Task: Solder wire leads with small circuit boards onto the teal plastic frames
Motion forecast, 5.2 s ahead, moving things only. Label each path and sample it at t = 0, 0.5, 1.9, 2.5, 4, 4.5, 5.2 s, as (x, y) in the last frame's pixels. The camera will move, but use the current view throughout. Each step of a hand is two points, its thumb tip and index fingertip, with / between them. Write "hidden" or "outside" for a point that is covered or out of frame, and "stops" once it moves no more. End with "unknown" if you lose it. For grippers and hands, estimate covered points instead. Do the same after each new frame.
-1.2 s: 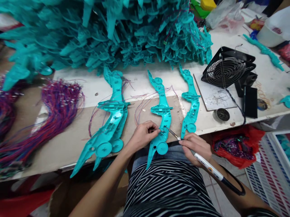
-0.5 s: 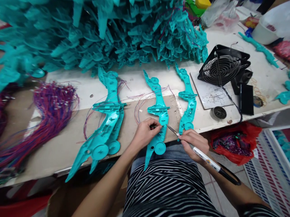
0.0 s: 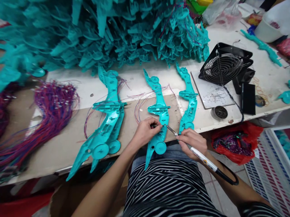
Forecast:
white and black soldering iron: (199, 156) (198, 157) (211, 122) (198, 117) (182, 123) stops
teal plastic frame: (161, 112) (161, 112) (161, 112) (158, 108) (102, 104) stops
left hand: (161, 126)/(160, 127) (161, 125)/(161, 127) (139, 109)/(137, 105) (161, 135)/(157, 116) outside/(1, 143) outside unknown
right hand: (179, 140)/(174, 140) (179, 141)/(174, 141) (201, 110)/(197, 105) (188, 110)/(191, 99) (170, 119)/(175, 103) (172, 118)/(175, 104) (171, 118)/(174, 105)

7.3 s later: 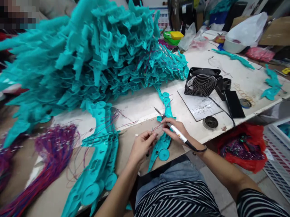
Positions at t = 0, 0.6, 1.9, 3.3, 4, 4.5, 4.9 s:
white and black soldering iron: (176, 130) (235, 123) (214, 156) (193, 144) (185, 138) (209, 157) (209, 159)
red and blue wire lead with circuit board: (156, 128) (163, 128) (166, 128) (168, 129) (169, 128) (168, 125) (168, 125)
left hand: (159, 133)/(156, 138) (165, 137)/(158, 142) (169, 136)/(166, 140) (168, 138)/(166, 140) (170, 133)/(169, 135) stops
right hand: (163, 130)/(160, 124) (219, 112)/(215, 113) (194, 145)/(188, 142) (178, 136)/(175, 129) (174, 131)/(171, 124) (189, 143)/(185, 143) (189, 145)/(184, 144)

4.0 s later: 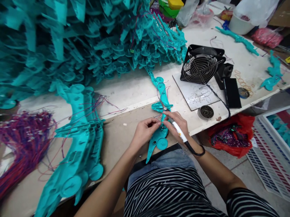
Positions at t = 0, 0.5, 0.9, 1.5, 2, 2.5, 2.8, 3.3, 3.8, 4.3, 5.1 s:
white and black soldering iron: (178, 129) (202, 149) (202, 151) (204, 150) (213, 146) (235, 98) (233, 95) (219, 129) (180, 141) (174, 142) (126, 152)
teal plastic frame: (164, 107) (164, 107) (164, 107) (164, 107) (164, 107) (164, 107) (164, 107) (163, 108) (128, 119) (68, 137) (79, 136)
stack of teal plastic frames: (85, 139) (85, 139) (85, 139) (85, 139) (85, 139) (85, 139) (85, 139) (85, 139) (85, 139) (85, 139) (71, 163)
left hand: (162, 123)/(161, 124) (163, 123)/(163, 124) (164, 122)/(163, 124) (163, 122)/(163, 124) (164, 122)/(162, 124) (166, 121)/(162, 122) (166, 120)/(159, 114) (168, 122)/(161, 109) unknown
right hand: (166, 121)/(163, 113) (182, 134)/(177, 134) (182, 136)/(177, 135) (184, 134)/(179, 134) (200, 135)/(196, 125) (227, 93)/(242, 90) (223, 91)/(239, 87) (214, 113)/(217, 107) (173, 131)/(171, 127) (165, 132)/(162, 127) (111, 152)/(119, 134)

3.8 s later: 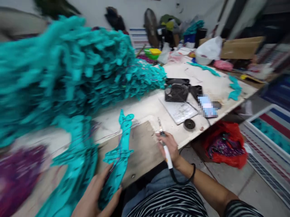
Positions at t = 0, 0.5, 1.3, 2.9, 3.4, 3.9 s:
white and black soldering iron: (167, 152) (162, 154) (118, 171) (137, 163) (118, 94) (85, 32)
teal plastic frame: (122, 139) (70, 161) (81, 158) hidden hidden hidden
stack of teal plastic frames: (82, 166) (82, 166) (92, 168) hidden hidden hidden
right hand: (160, 143)/(157, 140) (154, 146)/(151, 142) (105, 172)/(113, 154) (128, 157)/(129, 149) (99, 83)/(101, 77) (72, 39)/(68, 18)

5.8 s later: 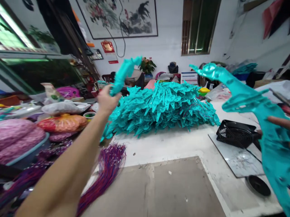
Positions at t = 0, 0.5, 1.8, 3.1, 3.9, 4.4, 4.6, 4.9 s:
white and black soldering iron: (211, 128) (252, 206) (210, 200) (207, 196) (211, 194) (213, 196) stops
teal plastic frame: (192, 114) (215, 169) (214, 154) stops
teal plastic frame: (126, 71) hidden (198, 163) (198, 158) stops
teal plastic frame: (121, 74) hidden (175, 166) (183, 157) stops

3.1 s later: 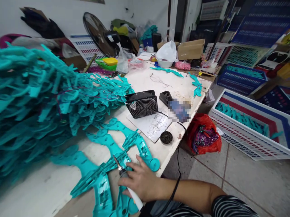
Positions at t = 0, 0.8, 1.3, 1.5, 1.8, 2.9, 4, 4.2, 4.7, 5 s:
white and black soldering iron: (132, 193) (133, 190) (136, 189) (136, 188) (137, 187) (132, 183) (126, 189) (126, 190) (124, 191) (123, 193)
right hand: (122, 194)/(119, 183) (124, 186)/(119, 185) (125, 187)/(120, 184) (125, 187)/(121, 183) (125, 188)/(121, 182) (118, 194)/(122, 172) (102, 210)/(116, 170) (102, 210)/(116, 170) (103, 205)/(113, 176) (99, 207)/(111, 175)

